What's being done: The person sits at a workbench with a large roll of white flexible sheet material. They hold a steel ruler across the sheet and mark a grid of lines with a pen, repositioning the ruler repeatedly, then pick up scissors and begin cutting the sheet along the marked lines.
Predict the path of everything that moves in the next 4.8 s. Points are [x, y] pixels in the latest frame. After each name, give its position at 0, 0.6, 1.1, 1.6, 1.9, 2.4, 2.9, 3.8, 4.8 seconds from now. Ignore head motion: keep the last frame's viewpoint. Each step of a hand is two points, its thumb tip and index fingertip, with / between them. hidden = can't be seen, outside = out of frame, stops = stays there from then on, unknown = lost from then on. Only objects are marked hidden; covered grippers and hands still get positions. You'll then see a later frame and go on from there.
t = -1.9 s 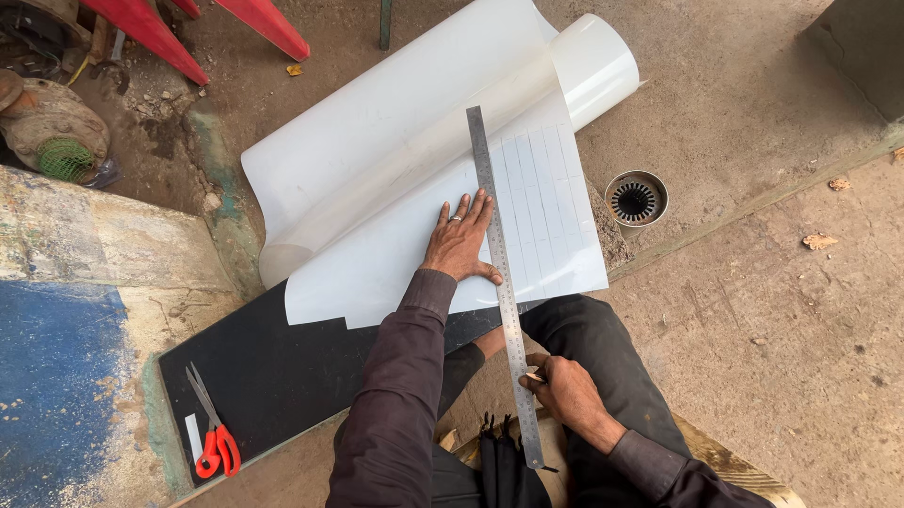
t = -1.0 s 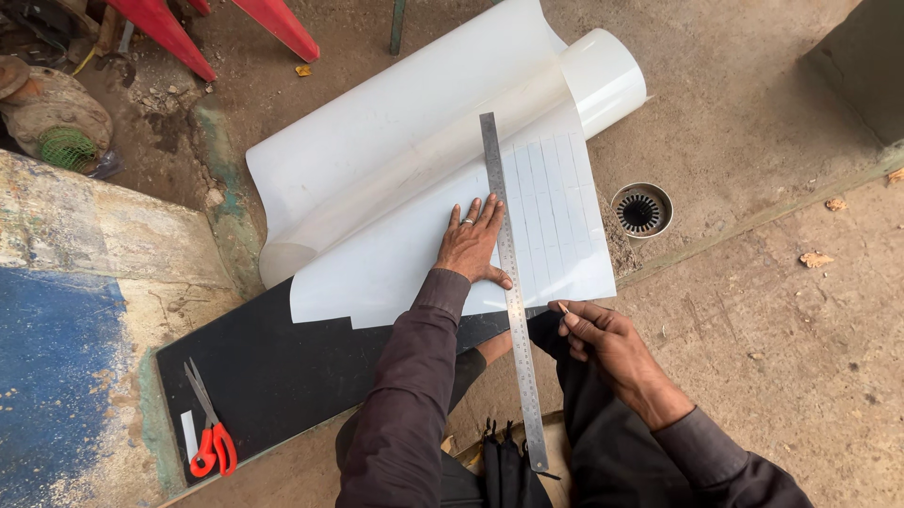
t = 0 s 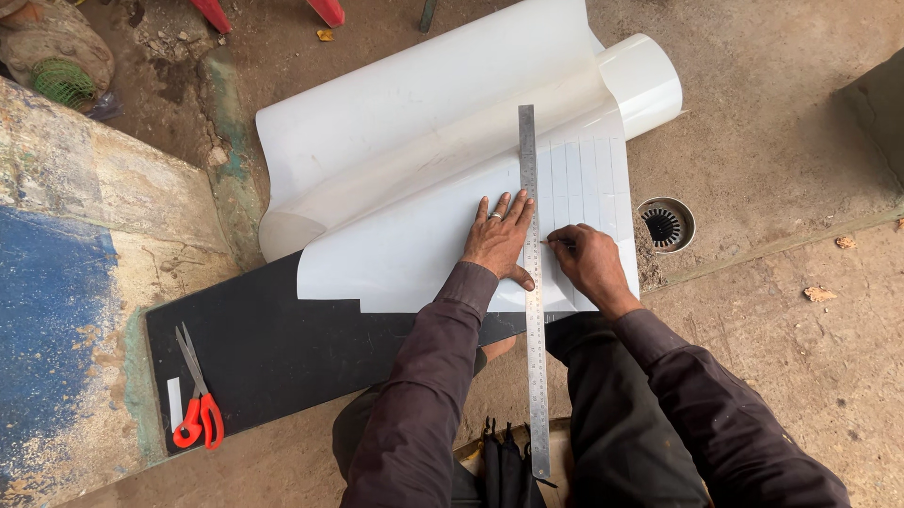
steel ruler: [534, 289] [533, 286] [533, 288] [534, 293] [512, 316] [505, 342] [524, 364] [534, 351] [542, 343]
short pencil: [549, 243] [551, 261] [551, 265] [635, 310] [643, 321] [656, 337] [674, 375] [557, 451] [542, 447]
white plastic sheet roll: [473, 168] [473, 168] [473, 168] [473, 168] [473, 168] [473, 176] [481, 188] [492, 182] [492, 182]
left hand: [529, 298]/[528, 200] [530, 296]/[528, 200] [531, 298]/[528, 200] [533, 304]/[530, 200] [509, 323]/[509, 221] [518, 360]/[496, 291] [520, 307]/[493, 236] [536, 274]/[525, 203] [542, 270]/[533, 197]
right hand: [552, 243]/[553, 238] [552, 265]/[552, 262] [553, 266]/[552, 263] [632, 316]/[631, 301] [655, 299]/[663, 307] [632, 331]/[647, 325] [658, 367]/[686, 350] [539, 451]/[540, 454] [535, 447]/[564, 414]

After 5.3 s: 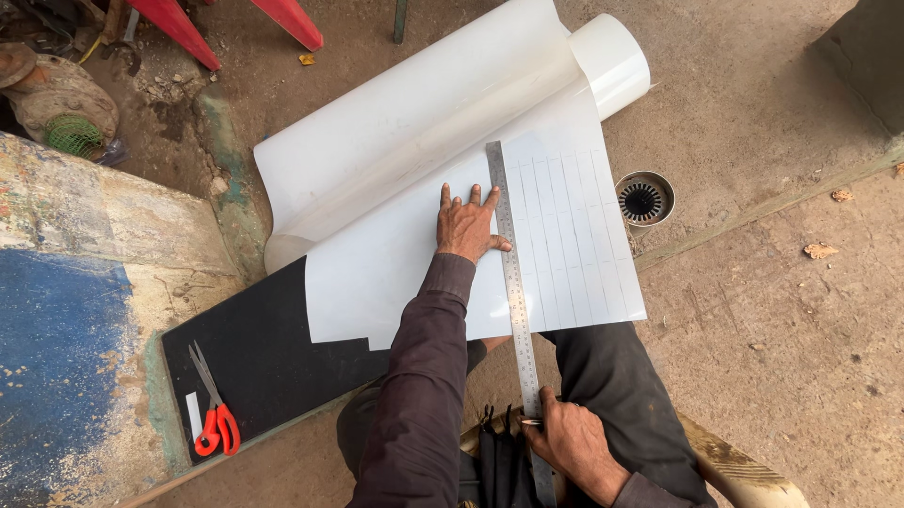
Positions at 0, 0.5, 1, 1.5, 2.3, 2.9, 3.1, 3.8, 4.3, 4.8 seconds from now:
short pencil: [531, 422] [531, 422] [531, 423] [534, 423] [545, 413] [546, 410] [547, 409] [566, 337] [542, 293] [514, 192]
left hand: [516, 252]/[499, 185] [515, 252]/[499, 185] [516, 252]/[500, 185] [510, 273]/[495, 183] [510, 273]/[495, 185] [510, 270]/[496, 185] stops
right hand: [524, 424]/[548, 388] [524, 424]/[550, 391] [525, 424]/[549, 391] [523, 425]/[548, 387] [540, 415]/[546, 406] [543, 413]/[548, 404] [540, 411]/[548, 399] [572, 330]/[548, 334] [547, 299]/[538, 297] [511, 195]/[512, 190]

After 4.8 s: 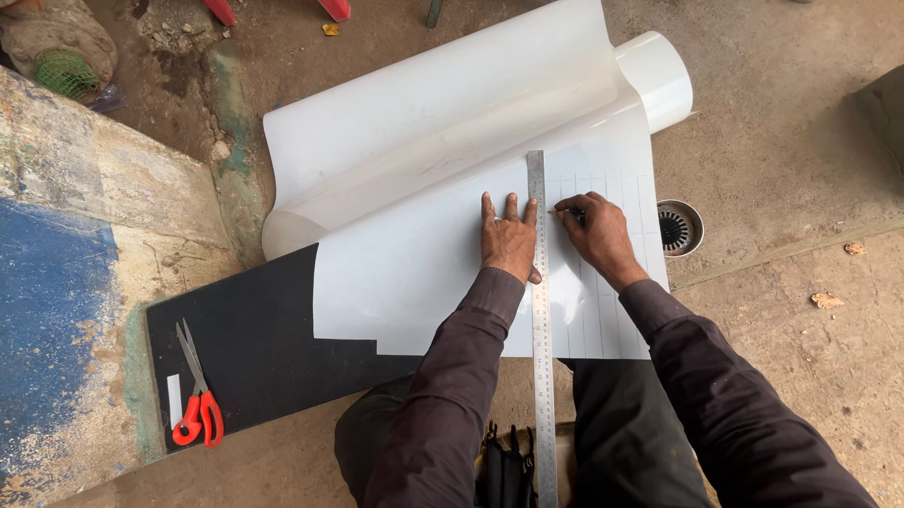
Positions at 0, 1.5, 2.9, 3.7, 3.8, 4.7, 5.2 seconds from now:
short pencil: [562, 210] [556, 254] [559, 314] [551, 446] [551, 439] [552, 423] [572, 411]
left hand: [536, 286]/[530, 198] [534, 283]/[530, 197] [539, 284]/[531, 198] [541, 284]/[534, 194] [539, 279]/[534, 188] [541, 264]/[534, 174] [540, 261]/[535, 172]
right hand: [559, 213]/[560, 207] [555, 256]/[555, 255] [560, 320]/[562, 313] [556, 451]/[543, 448] [555, 444]/[542, 441] [558, 428]/[546, 424] [578, 414]/[568, 407]

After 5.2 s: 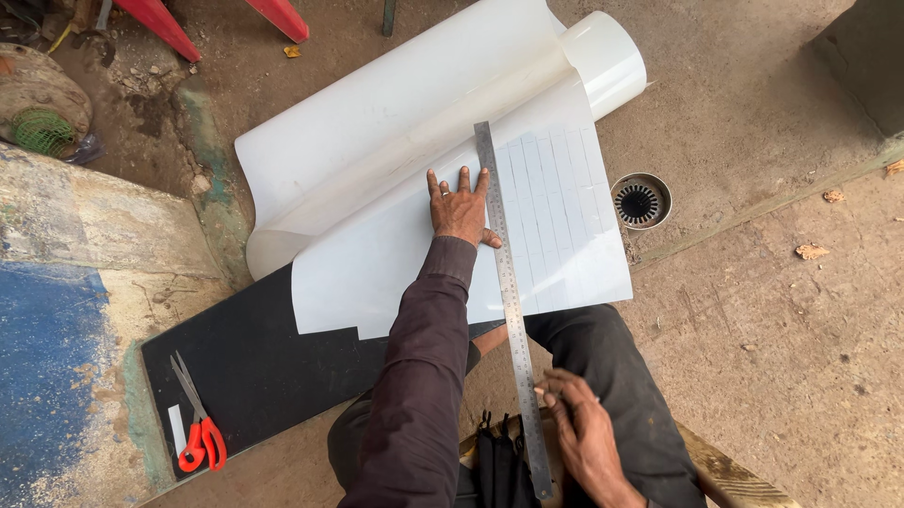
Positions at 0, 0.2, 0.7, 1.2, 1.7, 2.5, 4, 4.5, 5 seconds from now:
steel ruler: [513, 309] [512, 308] [513, 311] [512, 314] [512, 309] [511, 307] [492, 316] [484, 340] [486, 329]
short pencil: [542, 392] hidden hidden hidden [519, 242] [520, 276] [530, 387] [513, 414] [521, 398]
left hand: [503, 252]/[486, 166] [503, 253]/[485, 165] [498, 252]/[483, 193] [504, 317]/[492, 218] [505, 315]/[492, 220] [504, 315]/[491, 221] [480, 319]/[461, 231] [486, 337]/[467, 243] [475, 276]/[464, 204]
right hand: [548, 394]/[539, 389] [536, 358]/[524, 343] [538, 341]/[519, 327] [540, 350]/[521, 336] [522, 242]/[523, 237] [523, 278]/[523, 274] [526, 392]/[522, 397] [504, 417]/[505, 417] [502, 395]/[507, 396]

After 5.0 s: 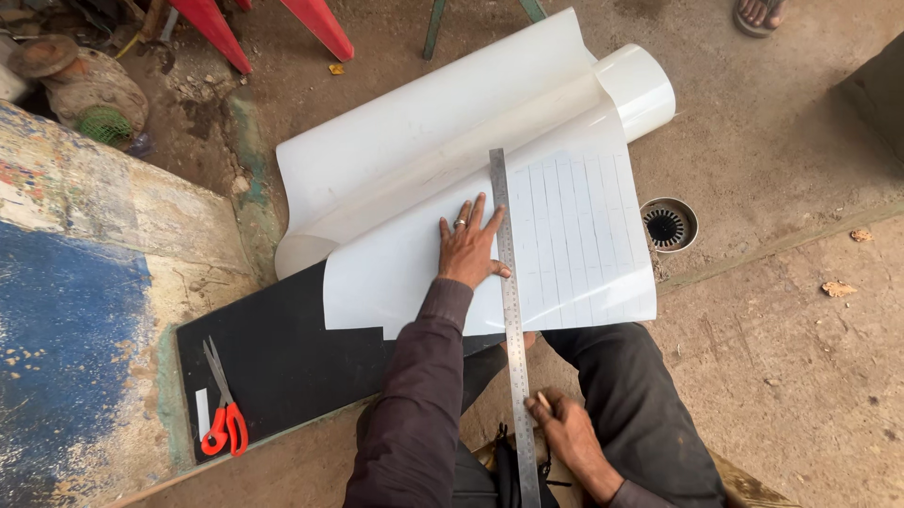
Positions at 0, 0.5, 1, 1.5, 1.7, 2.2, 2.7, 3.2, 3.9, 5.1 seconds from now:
steel ruler: [514, 332] [512, 328] [531, 343] [539, 331] [541, 323] stops
short pencil: [545, 402] [587, 333] [588, 356] [565, 402] [570, 400] [570, 399] [568, 399] [566, 398] [566, 398] [573, 348]
left hand: [506, 280]/[500, 210] [510, 279]/[502, 205] [529, 292]/[517, 219] [523, 253]/[516, 198] [527, 253]/[518, 189] stops
right hand: [526, 397]/[531, 400] [565, 316]/[568, 334] [570, 349]/[567, 361] [548, 401]/[552, 418] [553, 398]/[554, 413] [553, 397]/[554, 411] [552, 398]/[553, 413] [551, 398]/[553, 410] [550, 396]/[552, 415] [543, 342]/[542, 359]

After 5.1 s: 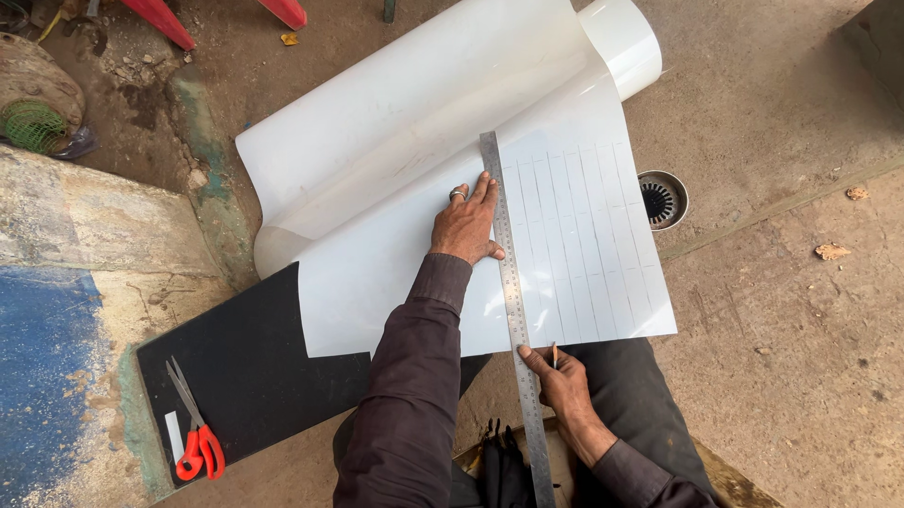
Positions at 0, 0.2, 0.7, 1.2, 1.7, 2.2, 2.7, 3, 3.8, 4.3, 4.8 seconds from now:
short pencil: [555, 356] [556, 355] [557, 355] [556, 356] [557, 356] [557, 357] [557, 357] [557, 357] [557, 357] [563, 404] [547, 380]
left hand: [501, 259]/[494, 181] [501, 260]/[494, 181] [500, 259]/[494, 181] [500, 261]/[495, 180] [500, 259]/[494, 179] [500, 259]/[494, 180] [500, 259]/[494, 180] [499, 260]/[493, 181] [504, 277]/[492, 180] stops
right hand: [523, 352]/[523, 368] [528, 351]/[526, 369] [528, 350]/[529, 369] [528, 351]/[526, 368] [527, 351]/[526, 368] [528, 350]/[526, 368] [528, 350]/[526, 369] [528, 350]/[526, 368] [528, 350]/[527, 368] [573, 387]/[545, 398] [556, 370]/[539, 380]

